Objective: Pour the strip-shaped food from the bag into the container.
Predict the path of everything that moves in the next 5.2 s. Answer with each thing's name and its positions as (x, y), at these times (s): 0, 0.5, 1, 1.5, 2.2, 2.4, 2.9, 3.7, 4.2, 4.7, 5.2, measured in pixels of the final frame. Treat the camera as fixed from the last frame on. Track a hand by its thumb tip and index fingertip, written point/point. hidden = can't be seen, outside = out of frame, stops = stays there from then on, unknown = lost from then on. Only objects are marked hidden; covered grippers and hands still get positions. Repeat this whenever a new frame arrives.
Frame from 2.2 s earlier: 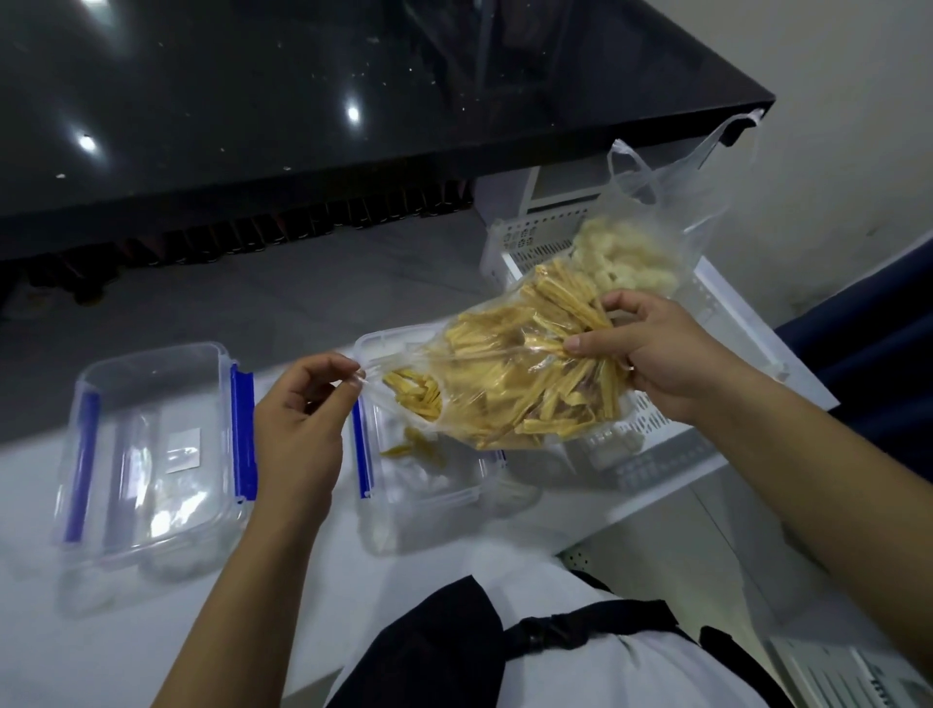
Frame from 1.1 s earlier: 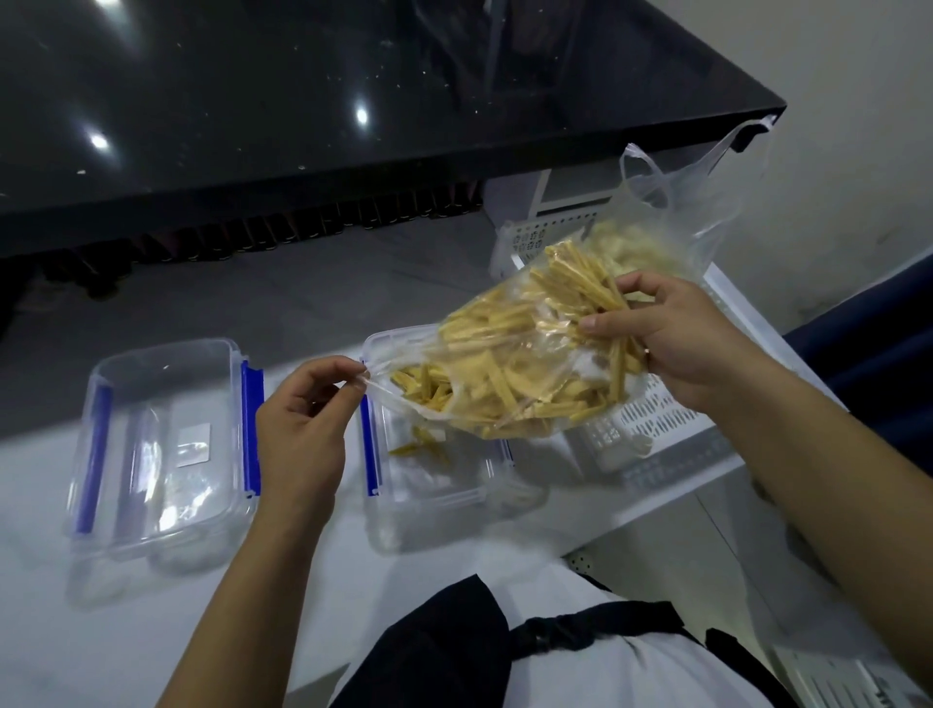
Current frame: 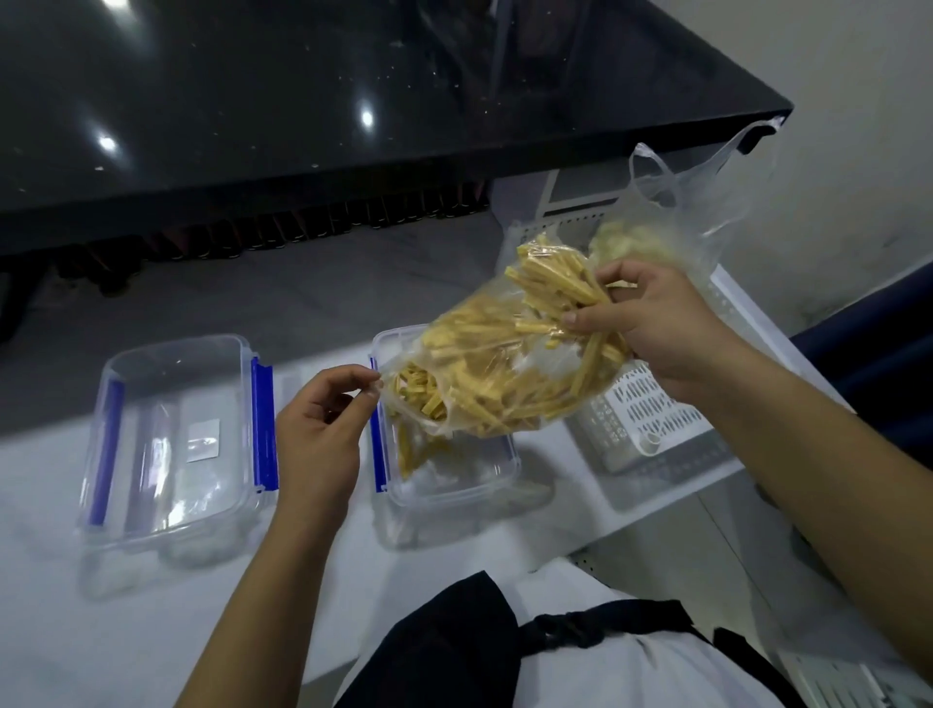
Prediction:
clear plastic bag for food strips: (510, 343) (512, 336) (516, 330) (512, 325) (502, 305) (490, 309) (460, 334) (443, 389) (447, 368) (446, 335) (443, 331)
left hand: (373, 381)/(377, 371) (376, 386)/(380, 376) (383, 393)/(390, 381) (382, 403)/(389, 392) (381, 409)/(391, 406) (381, 405)/(387, 398) (366, 364)/(356, 323) (359, 357)/(365, 357) (386, 370)/(386, 347) (389, 346)/(396, 334) (387, 343)/(404, 335)
right hand: (561, 327)/(581, 291) (565, 314)/(580, 280) (571, 309)/(590, 276) (567, 301)/(589, 268) (543, 275)/(564, 234) (515, 289)/(533, 250) (468, 332)/(483, 298) (530, 362)/(527, 361) (508, 396)/(516, 357) (515, 373)/(526, 340) (501, 341)/(484, 342)

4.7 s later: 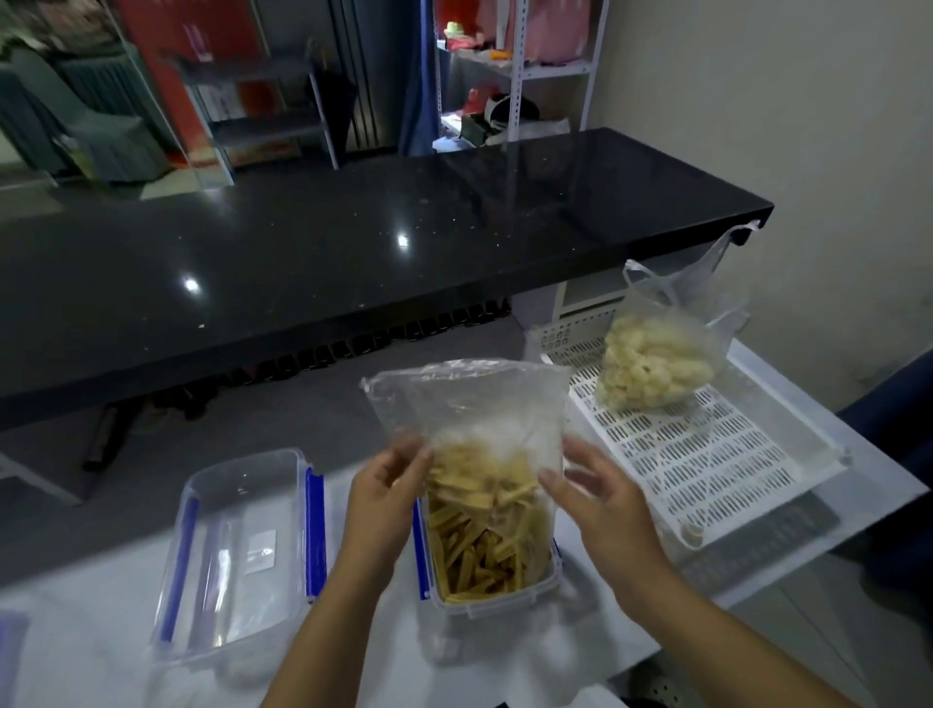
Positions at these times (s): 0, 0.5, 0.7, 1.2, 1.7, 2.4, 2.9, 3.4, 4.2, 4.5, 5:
clear plastic bag for food strips: (475, 438) (473, 433) (467, 418) (475, 393) (475, 378) (469, 366) (478, 362) (468, 361) (452, 358) (438, 362) (497, 373)
left hand: (426, 452)/(432, 440) (424, 449)/(438, 441) (398, 431)/(414, 420) (403, 419)/(420, 410) (401, 411)/(419, 402) (394, 394)/(415, 385) (416, 373)/(433, 365) (440, 341)/(459, 334) (417, 321)/(440, 314) (390, 321)/(412, 314) (419, 351)/(413, 334)
right hand: (542, 470)/(549, 438) (526, 441)/(511, 443) (533, 423)/(517, 426) (532, 440)/(517, 434) (527, 427)/(514, 426) (522, 451)/(511, 440) (534, 448)/(513, 444) (532, 438)/(510, 433) (511, 405)/(497, 410) (499, 412)/(483, 419) (587, 406)/(590, 405)

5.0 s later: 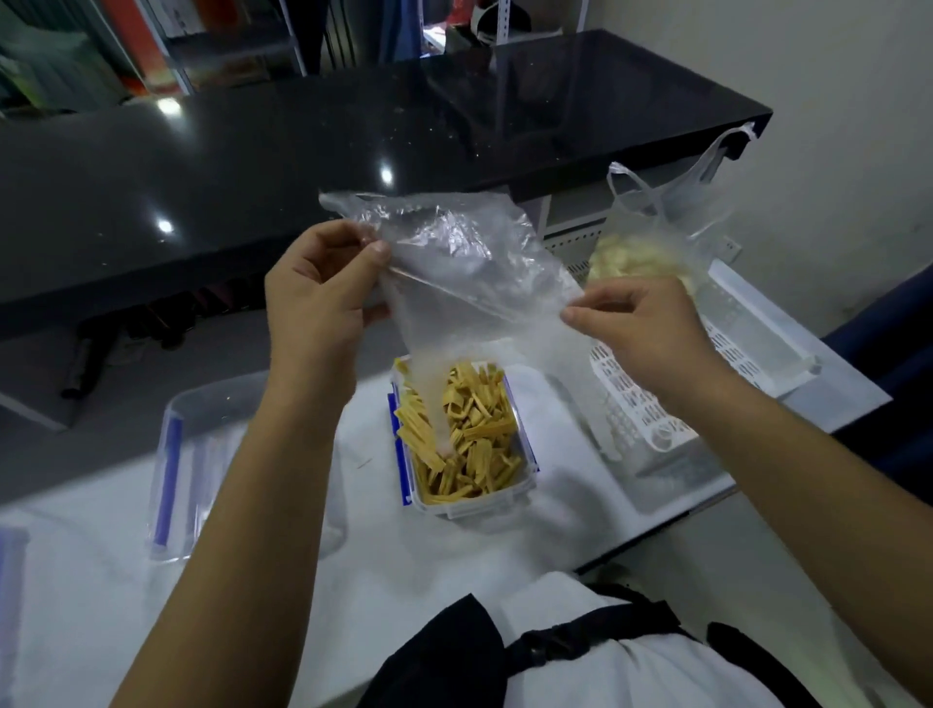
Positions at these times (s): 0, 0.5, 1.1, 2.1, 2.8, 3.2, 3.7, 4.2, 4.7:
clear plastic bag for food strips: (474, 285) (686, 346) (705, 369) (712, 358) (681, 370) stops
single yellow food strip: hidden (622, 423) hidden (593, 448) hidden hidden hidden hidden hidden
left hand: (386, 250)/(379, 231) (623, 345)/(633, 309) (690, 398)/(664, 380) (622, 461)/(584, 421) (465, 450)/(411, 393) (394, 513)/(347, 469) (399, 504)/(358, 460) (366, 497)/(364, 490) (353, 470)/(356, 478)
right hand: (561, 310)/(565, 308) (803, 337)/(800, 340) (679, 380)/(671, 342) (644, 410)/(616, 395) (569, 403)/(550, 368) (498, 481)/(492, 418) unknown

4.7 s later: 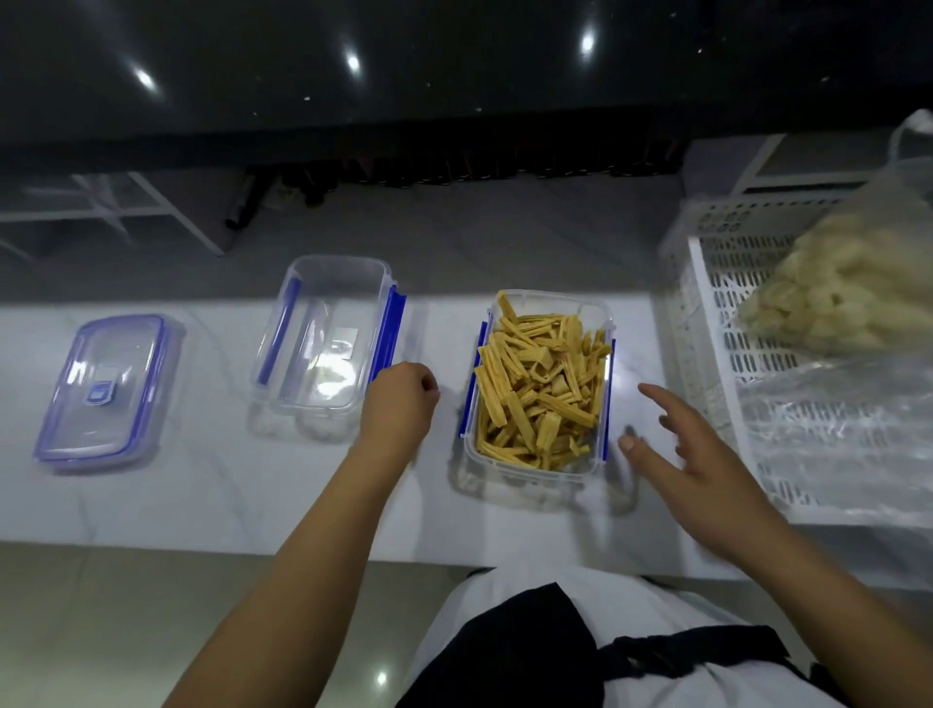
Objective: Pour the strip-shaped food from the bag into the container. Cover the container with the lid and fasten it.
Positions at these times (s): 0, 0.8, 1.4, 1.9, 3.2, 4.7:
left hand: (426, 383)/(428, 391) (511, 419)/(516, 421) (474, 388)/(449, 356) (462, 376)/(453, 361) (555, 420)/(554, 404) (406, 483)/(313, 414)
right hand: (628, 438)/(634, 380) (626, 447)/(626, 390) (584, 446)/(589, 402) (594, 457)/(616, 378) unknown

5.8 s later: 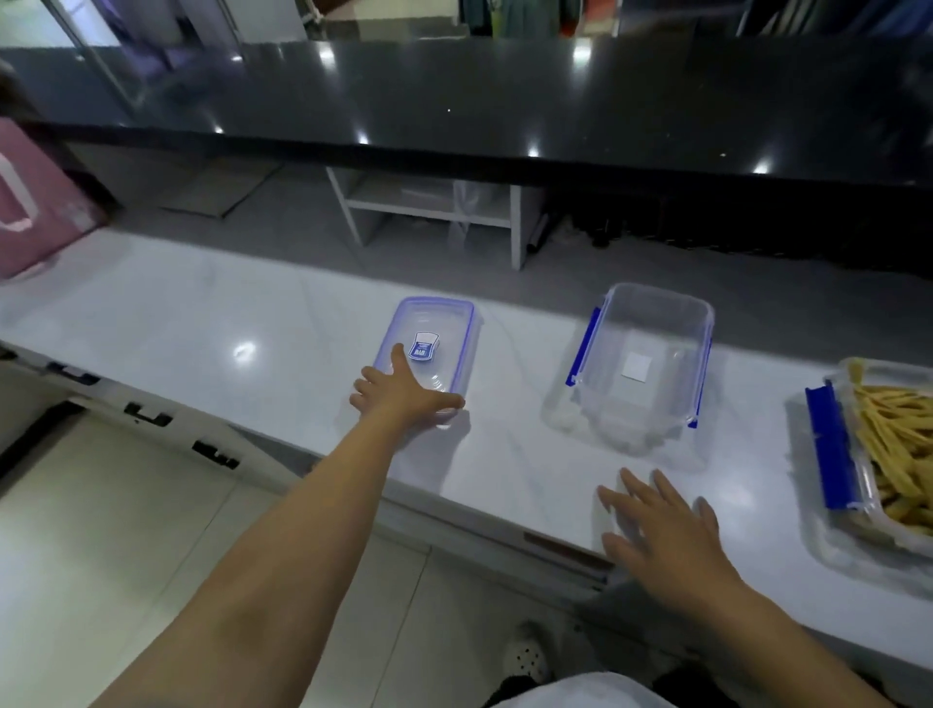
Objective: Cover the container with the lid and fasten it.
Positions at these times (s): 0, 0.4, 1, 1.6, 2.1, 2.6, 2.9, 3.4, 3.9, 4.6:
clear container with blue latches: (882, 460) (882, 460) (882, 460) (882, 460) (882, 460) (882, 460) (882, 460) (902, 456) (870, 475) outside
clear lid with blue rim: (426, 347) (501, 342) outside outside outside outside outside outside outside outside
left hand: (463, 401)/(396, 345) (552, 432)/(457, 341) (930, 456)/(822, 388) outside outside outside (915, 479)/(926, 459) (825, 437)/(818, 420) (785, 451)/(783, 448) (877, 424)/(879, 421)
right hand: (605, 529)/(599, 482) (679, 453)/(672, 416) outside outside outside outside outside outside outside outside

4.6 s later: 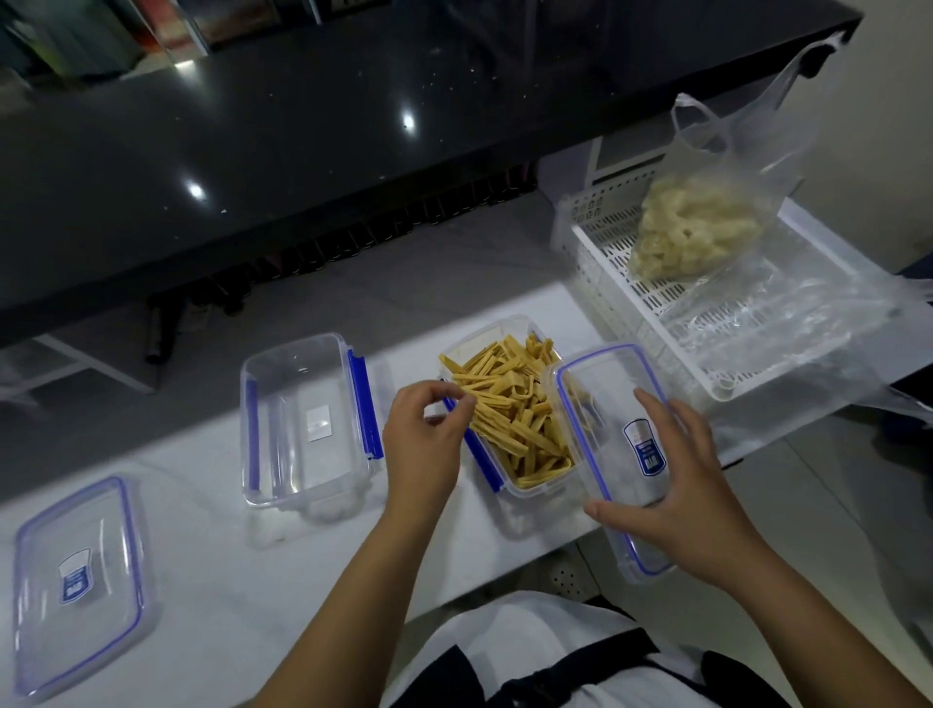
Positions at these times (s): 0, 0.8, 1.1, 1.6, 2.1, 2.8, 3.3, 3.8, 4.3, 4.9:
clear lid with blue rim: (633, 453) (599, 468) (567, 437) (569, 443) (539, 409) (522, 396) (565, 407) (571, 453) (654, 505) (622, 513)
left hand: (467, 391)/(463, 392) (472, 455)/(451, 421) (482, 462)/(451, 417) (484, 461)/(454, 417) (485, 458)/(458, 416) (485, 458)/(459, 416) (481, 460)/(459, 418) (494, 456)/(470, 410) stops
right hand: (589, 516)/(634, 388) (562, 543)/(570, 424) (524, 506)/(538, 402) (520, 502)/(549, 396) (496, 462)/(522, 368) (478, 450)/(499, 358) (526, 456)/(549, 359) (537, 517)/(551, 412) (616, 570)/(634, 449) (579, 577)/(608, 463)

